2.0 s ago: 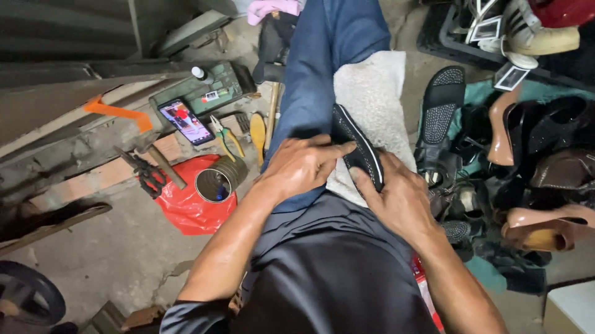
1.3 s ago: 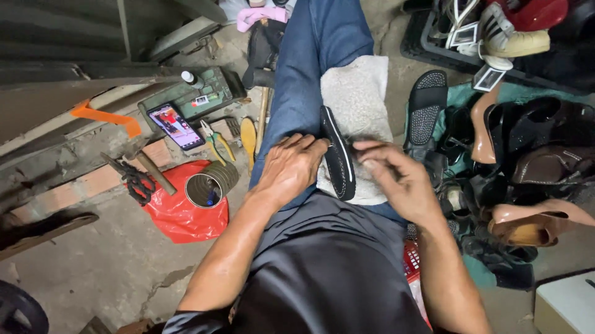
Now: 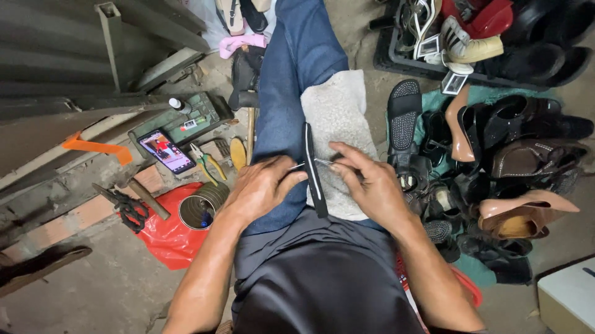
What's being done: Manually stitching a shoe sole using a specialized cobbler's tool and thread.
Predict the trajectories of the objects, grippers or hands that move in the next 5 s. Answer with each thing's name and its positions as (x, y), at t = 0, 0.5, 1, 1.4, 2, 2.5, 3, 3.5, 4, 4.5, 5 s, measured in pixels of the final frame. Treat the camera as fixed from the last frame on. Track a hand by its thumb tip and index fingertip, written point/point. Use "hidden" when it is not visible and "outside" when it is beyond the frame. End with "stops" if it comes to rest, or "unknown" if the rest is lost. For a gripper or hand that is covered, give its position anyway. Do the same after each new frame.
wooden-handled stitching awl: (279, 173) (256, 182) (290, 174) (284, 180) (233, 205) (177, 207) (213, 169) (220, 170) (220, 170) (264, 173) (299, 189)
white thread: (323, 161) (284, 165) (296, 160) (285, 163) (304, 163) (292, 162) (301, 160) stops
left hand: (303, 176)/(290, 178) (272, 180)/(259, 193) (301, 178)/(302, 168) (298, 177)/(287, 188) (254, 210)/(250, 207) (186, 201)/(179, 199) (217, 169)/(184, 153) (222, 167)/(186, 155) (222, 167)/(189, 157) (282, 166)/(282, 150) (311, 180)/(316, 174)
right hand: (339, 169)/(331, 147) (357, 183)/(344, 177) (318, 197)/(345, 177) (314, 192)/(343, 173) (405, 145)/(402, 150) (333, 166)/(336, 137) (342, 165)/(339, 148) (340, 165)/(337, 151) (340, 162)/(342, 138) (367, 161)/(367, 183) (326, 216)/(344, 181)

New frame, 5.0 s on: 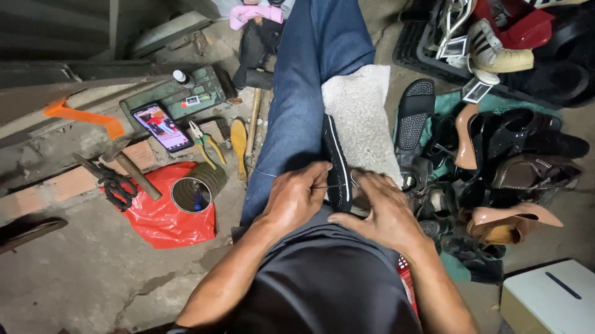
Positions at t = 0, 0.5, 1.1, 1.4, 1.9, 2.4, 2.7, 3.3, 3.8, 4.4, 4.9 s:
black sandal with white-striped sole: (336, 163) (356, 156) (361, 159) (359, 158) (349, 161) (331, 168) (332, 171) (328, 178) (326, 174) (326, 174) (341, 163)
wooden-handled stitching awl: (308, 189) (322, 174) (336, 172) (334, 171) (317, 172) (290, 167) (290, 165) (293, 169) (242, 174) (254, 171) (308, 186)
white thread: (270, 174) (270, 174) (270, 174) (270, 174) (298, 168) (330, 160) (306, 163) (339, 170) (297, 163) (293, 161) (291, 162)
left hand: (321, 181)/(327, 175) (328, 183)/(337, 166) (330, 180)/(355, 164) (326, 178)/(351, 164) (321, 178)/(341, 167) (302, 171)/(300, 176) (298, 176)/(303, 175) (302, 178)/(311, 170) (273, 177)/(243, 178) (272, 172)/(273, 156) (323, 194)/(329, 185)
right hand: (335, 221)/(356, 184) (365, 177)/(371, 182) (366, 176)/(370, 184) (364, 177)/(367, 184) (349, 181)/(359, 186) (382, 158)/(388, 157) (351, 187)/(343, 185) (349, 191)/(347, 155) (363, 194)/(366, 177) (367, 195)/(356, 208) (340, 188)/(355, 179)

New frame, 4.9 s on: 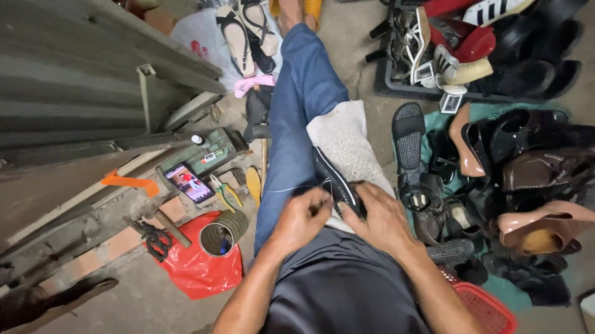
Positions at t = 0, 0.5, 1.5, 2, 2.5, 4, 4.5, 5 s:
black sandal with white-striped sole: (338, 183) (339, 181) (324, 186) (335, 178) (346, 176) (337, 179) (337, 178) (344, 178)
wooden-handled stitching awl: (313, 208) (310, 192) (289, 205) (319, 210) (323, 192) (314, 191) (303, 199) (309, 201)
white thread: (297, 189) (321, 180) (301, 183) stops
left hand: (328, 213)/(331, 204) (322, 185)/(319, 184) (300, 203)/(296, 186) (330, 203)/(336, 186) (330, 201)/(335, 178) (318, 198)/(334, 188) (293, 188)/(301, 181) (191, 191)/(173, 178)
right hand: (340, 205)/(354, 196) (344, 197)/(363, 208) (340, 186)/(341, 178) (340, 217)/(350, 186) (361, 189)/(370, 201) (340, 200)/(349, 196) (339, 197)/(349, 195) (346, 200)/(360, 202)

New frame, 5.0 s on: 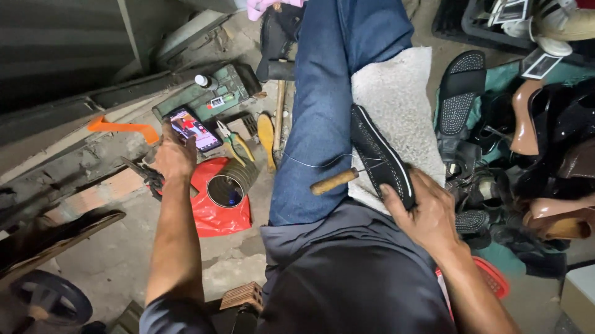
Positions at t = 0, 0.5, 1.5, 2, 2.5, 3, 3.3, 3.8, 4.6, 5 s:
black sandal with white-striped sole: (381, 158) (381, 157) (363, 160) (360, 163) (360, 165) (358, 166) (354, 161) (354, 161) (371, 153) (370, 155)
wooden-handled stitching awl: (336, 182) (336, 182) (325, 170) (329, 172) (328, 174) (312, 176) (277, 181) (323, 172) (332, 174) (279, 198)
white thread: (325, 163) (325, 163) (325, 163) (370, 172) (371, 164) (371, 172) (323, 163) (342, 159) (353, 154) (329, 167)
left hand: (193, 140)/(173, 123) (184, 128)/(171, 118) (339, 173)/(344, 165) (344, 169)/(349, 169) (343, 168)/(349, 170) (340, 182)/(316, 172) (305, 182)/(279, 184) (338, 172)/(338, 155) (351, 167)/(342, 165) (293, 202)/(297, 197)
right hand: (381, 185)/(396, 189) (382, 188)/(394, 185) (392, 164)/(401, 145) (392, 184)/(386, 178) (378, 170)/(374, 162) (385, 181)/(378, 160) (386, 191)/(374, 185) (357, 214)/(373, 175) (372, 178)/(383, 174) (367, 182)/(384, 179)

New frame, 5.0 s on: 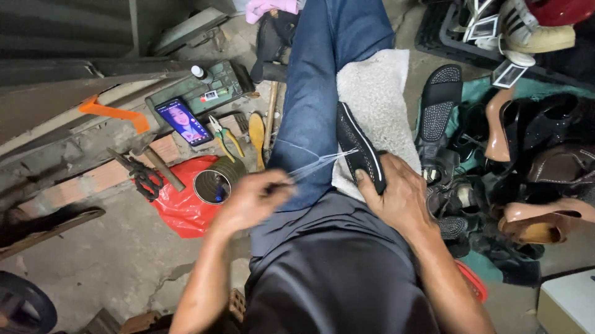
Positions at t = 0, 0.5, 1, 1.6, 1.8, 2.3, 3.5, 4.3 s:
black sandal with white-striped sole: (360, 148) (350, 151) (350, 151) (359, 151) (364, 151) (377, 148) (364, 155) (350, 150)
wooden-handled stitching awl: (272, 188) (208, 184) (316, 182) (331, 184) (336, 184) (359, 164) (339, 166) (317, 156)
white thread: (321, 160) (311, 155) (343, 153) (287, 166) (287, 166) (287, 166) hidden (365, 153)
left hand: (285, 193)/(289, 188) (212, 185)/(207, 172) (329, 178)/(338, 170) (345, 183)/(359, 169) (347, 183)/(361, 164) (359, 180)/(374, 161) (339, 170)/(368, 163) (328, 151)/(338, 150)
right hand: (357, 173)/(373, 171) (424, 153)/(440, 136) (418, 158)/(413, 171) (360, 178)/(382, 189) (373, 173)/(391, 191) (402, 158)/(398, 173) (361, 184)/(377, 174) (381, 163)/(376, 154)

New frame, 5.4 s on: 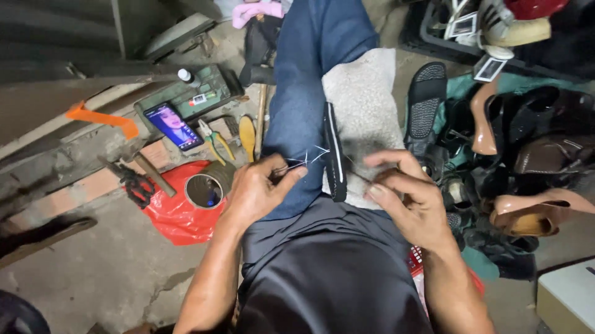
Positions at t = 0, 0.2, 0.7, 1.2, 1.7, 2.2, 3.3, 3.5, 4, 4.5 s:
black sandal with white-striped sole: (334, 153) (334, 153) (353, 147) (354, 150) (353, 148) (354, 149) (343, 151) (347, 151) (357, 144) (373, 144)
wooden-handled stitching awl: (278, 173) (277, 172) (310, 205) (323, 175) (313, 170) (257, 190) (314, 183) (317, 183) (341, 175) (356, 165)
white thread: (313, 155) (317, 150) (306, 156) (290, 157) (333, 154) (324, 154) (286, 158) stops
left hand: (300, 173)/(279, 184) (303, 166)/(295, 179) (326, 208)/(332, 206) (339, 176)/(344, 171) (334, 165)/(324, 163) (280, 189)/(277, 201) (329, 177)/(339, 164) (332, 177)/(343, 164) (347, 176)/(356, 153) (357, 175)/(374, 159)
right hand: (374, 187)/(372, 202) (363, 200)/(364, 181) (348, 175)/(362, 158) (348, 177)/(366, 167) (353, 171)/(376, 182) (352, 177)/(375, 179) (363, 200)/(370, 167) (342, 208)/(365, 168) (363, 171)/(380, 178) (386, 159)/(385, 164)

